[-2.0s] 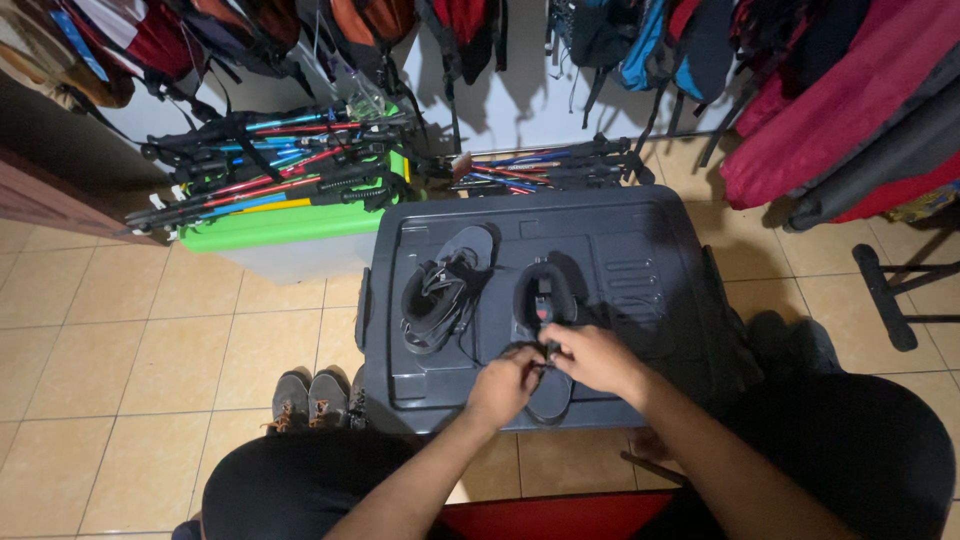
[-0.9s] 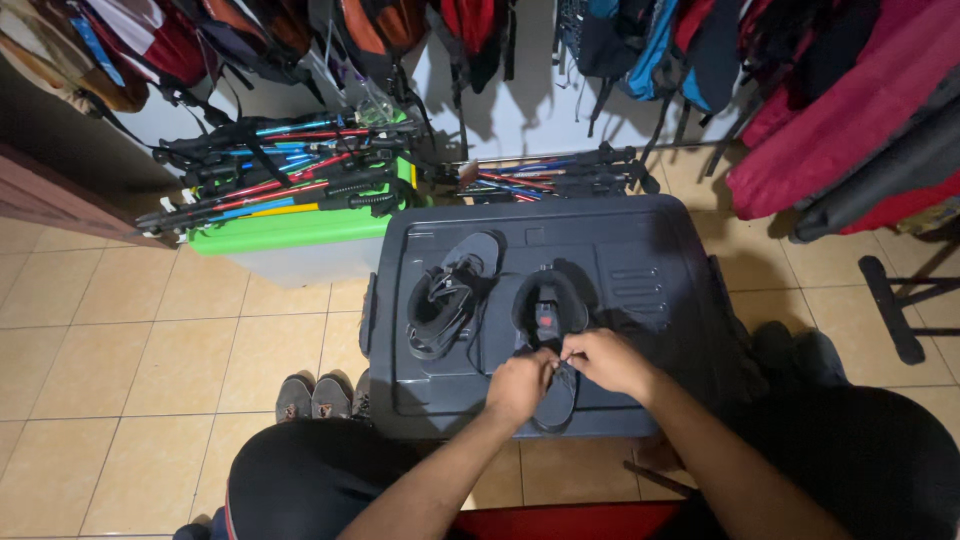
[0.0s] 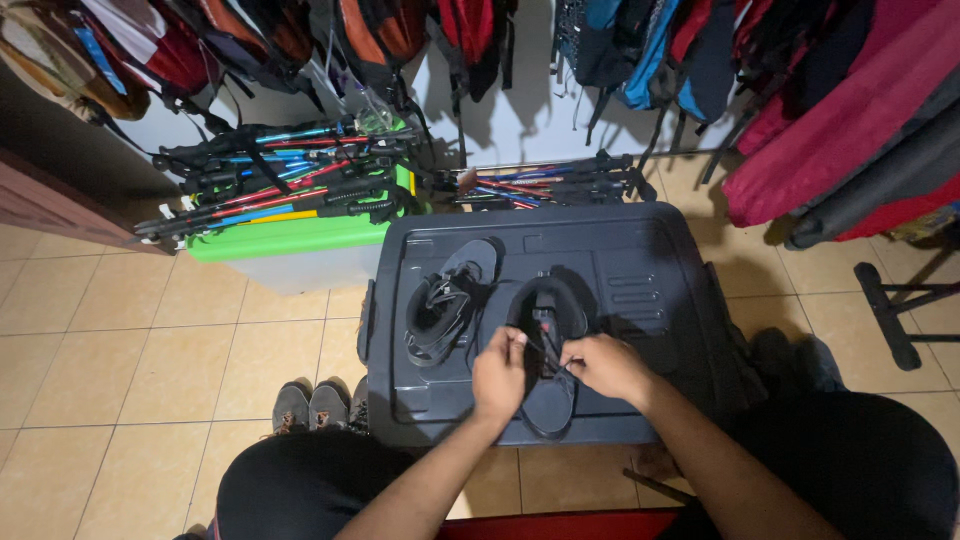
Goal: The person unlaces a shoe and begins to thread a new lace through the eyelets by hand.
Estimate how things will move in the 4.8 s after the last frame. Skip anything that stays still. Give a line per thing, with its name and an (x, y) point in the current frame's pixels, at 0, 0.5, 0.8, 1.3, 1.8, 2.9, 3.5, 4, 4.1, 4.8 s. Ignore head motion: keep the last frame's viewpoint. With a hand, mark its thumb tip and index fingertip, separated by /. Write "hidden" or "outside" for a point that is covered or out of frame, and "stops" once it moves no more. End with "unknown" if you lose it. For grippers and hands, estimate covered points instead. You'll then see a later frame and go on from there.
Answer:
dark grey shoelace: (542, 353) (553, 365) (539, 348) (553, 368) (552, 364) (550, 363) (504, 329) (539, 370) (540, 367) (554, 346)
left hand: (519, 337)/(521, 339) (545, 370)/(545, 370) (511, 333)/(516, 319) (554, 377)/(552, 372) (547, 364)/(544, 360) (548, 376)/(545, 370) (460, 303)/(449, 286) (534, 389)/(526, 385) (544, 380)/(532, 382) (498, 316)/(505, 311)
right hand: (572, 364)/(561, 367) (569, 361)/(560, 363) (570, 365)/(563, 365) (569, 366)/(561, 367) (568, 367)/(562, 367) (566, 368)/(559, 370) (572, 370)/(564, 370) (553, 383)/(546, 376) (555, 369)/(549, 365) (599, 324)/(592, 326)

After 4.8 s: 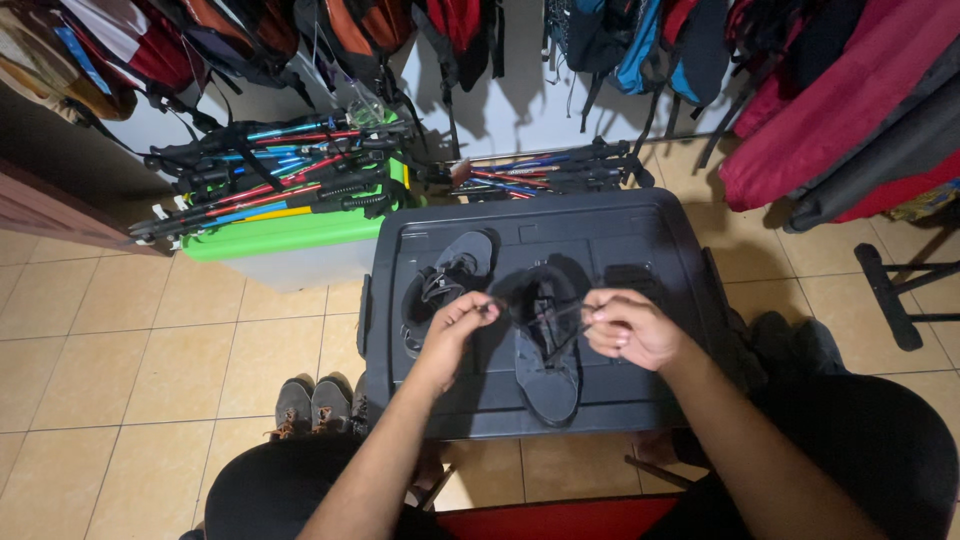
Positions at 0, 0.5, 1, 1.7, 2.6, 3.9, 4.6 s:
dark grey shoelace: (549, 339) (550, 350) (546, 359) (540, 383) (544, 384) (539, 391) (538, 395)
left hand: (492, 311)/(498, 305) (464, 297)/(474, 269) (530, 375)/(534, 368) (539, 391)/(529, 379) (544, 386)/(542, 383) (543, 387)/(540, 384) (534, 411)/(538, 400)
right hand: (594, 316)/(586, 318) (632, 274)/(629, 260) (579, 334)/(571, 330) (555, 389)/(555, 392) (576, 376)/(558, 380) (543, 373)/(544, 390) (534, 390)/(529, 389)

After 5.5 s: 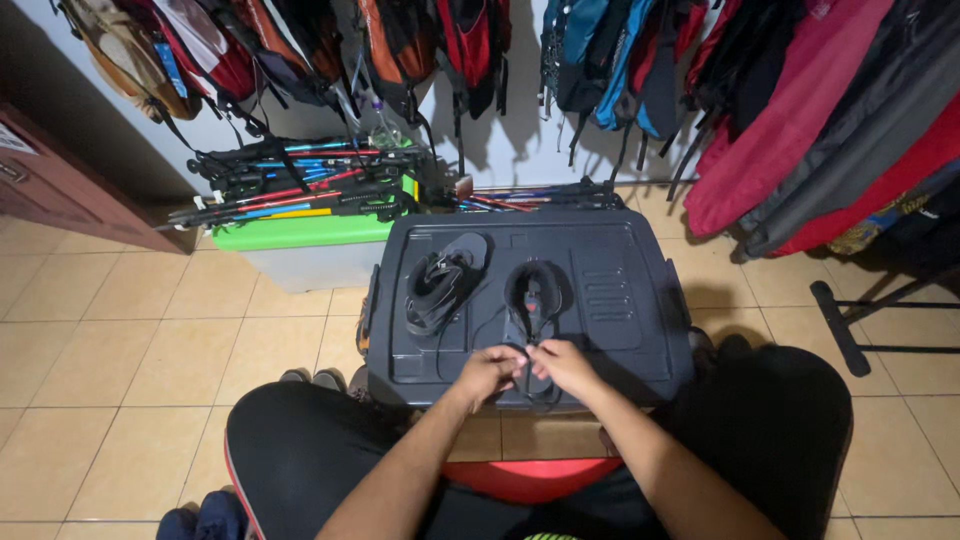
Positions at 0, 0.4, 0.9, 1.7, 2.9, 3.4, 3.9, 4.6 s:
dark grey shoelace: (526, 368) (521, 363) (521, 357) (521, 366) (523, 362) (541, 350) stops
right hand: (528, 348)/(531, 362) (530, 364)/(525, 365) (527, 359)/(520, 342) (528, 366)/(523, 358) (528, 353)/(525, 355) (564, 320)/(563, 320) (544, 340)/(557, 343) (552, 341)/(558, 337)

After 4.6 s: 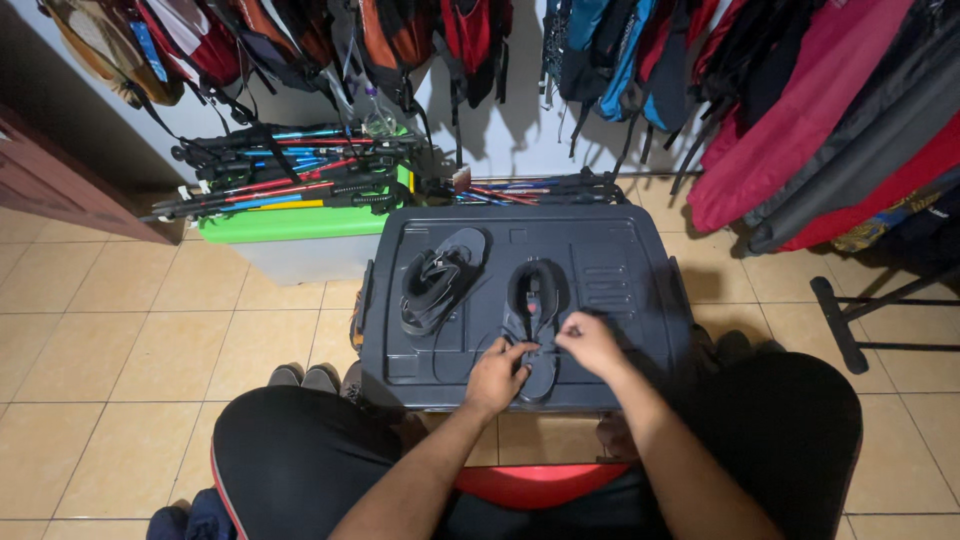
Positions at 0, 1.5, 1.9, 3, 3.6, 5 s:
dark grey shoelace: (546, 348) (546, 346) (537, 342) (522, 346) (536, 350) (529, 339)
left hand: (527, 370)/(537, 348) (528, 365)/(534, 350) (535, 363)/(539, 352) (500, 341)/(508, 332) (536, 360)/(530, 339) (529, 352)/(530, 348)
right hand: (554, 340)/(559, 336) (558, 350)/(560, 316) (544, 340)/(541, 347) (538, 356)/(536, 348) (542, 329)/(538, 321) (539, 353)/(533, 337)

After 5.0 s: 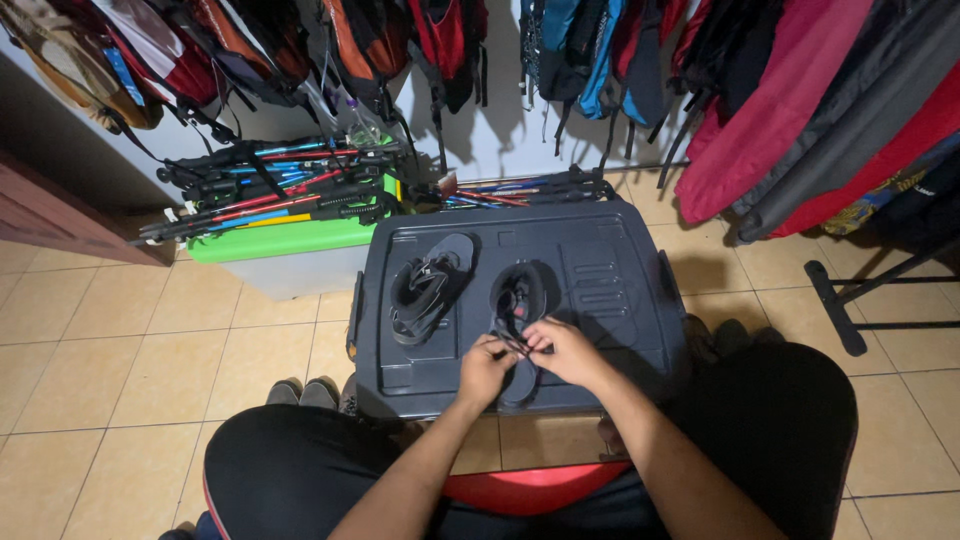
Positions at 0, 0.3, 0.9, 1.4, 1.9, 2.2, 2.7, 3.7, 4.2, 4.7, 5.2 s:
dark grey shoelace: (519, 343) (513, 335) (515, 341) (522, 343) (517, 351) (521, 350) (518, 344) (520, 350) (536, 327) (529, 342) (491, 352)
left hand: (520, 357)/(521, 352) (514, 332)/(516, 328) (460, 330)/(457, 314) (484, 315)/(484, 313) (498, 344)/(491, 328) (503, 326)/(504, 324) (511, 330)/(513, 325) (520, 335)/(527, 340) (505, 318)/(514, 340) (476, 322)/(480, 332) (470, 298)/(473, 314)
right hand: (529, 357)/(523, 342) (520, 360)/(525, 356) (573, 346)/(583, 361) (564, 325)/(559, 308) (565, 325)/(561, 309) (555, 332)/(549, 328) (519, 332)/(521, 313) (522, 327)/(519, 321) (592, 288)/(590, 286) (614, 308)/(606, 307) (496, 365)/(488, 368)

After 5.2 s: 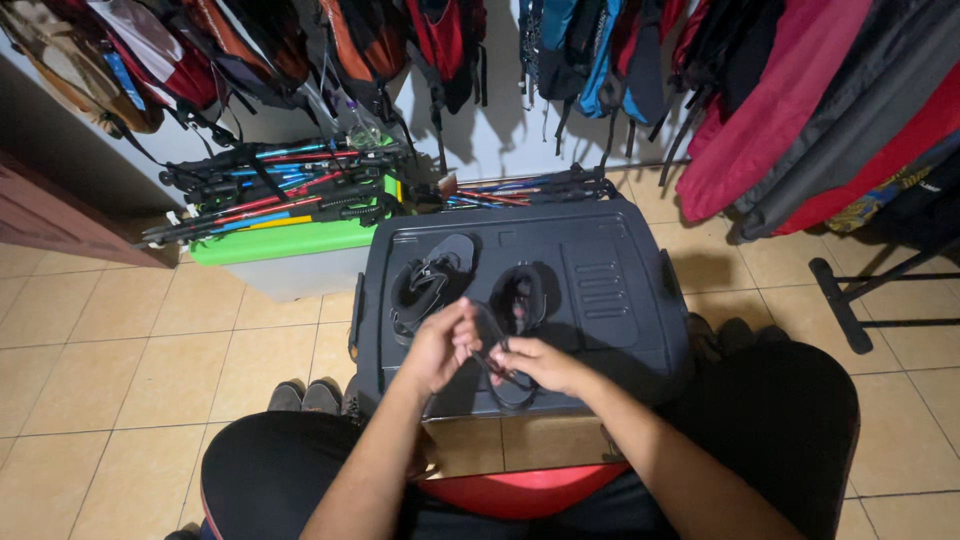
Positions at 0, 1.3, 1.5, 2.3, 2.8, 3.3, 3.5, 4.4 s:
dark grey shoelace: (489, 353) (485, 325) (482, 322) (511, 350) (502, 336) (496, 349) (495, 350) (518, 353)
left hand: (468, 299)/(471, 314) (430, 299)/(435, 309) (417, 293)/(424, 303) (513, 358)/(492, 303) (480, 307)/(491, 323) (487, 308)/(490, 329) (480, 306)/(485, 326) (535, 389)/(516, 316)
right hand: (495, 366)/(486, 368) (531, 341)/(535, 356) (531, 341)/(535, 354) (522, 347)/(540, 371) (502, 364)/(503, 338) (479, 385)/(497, 386) (484, 375)/(493, 383) (516, 335)/(530, 363)

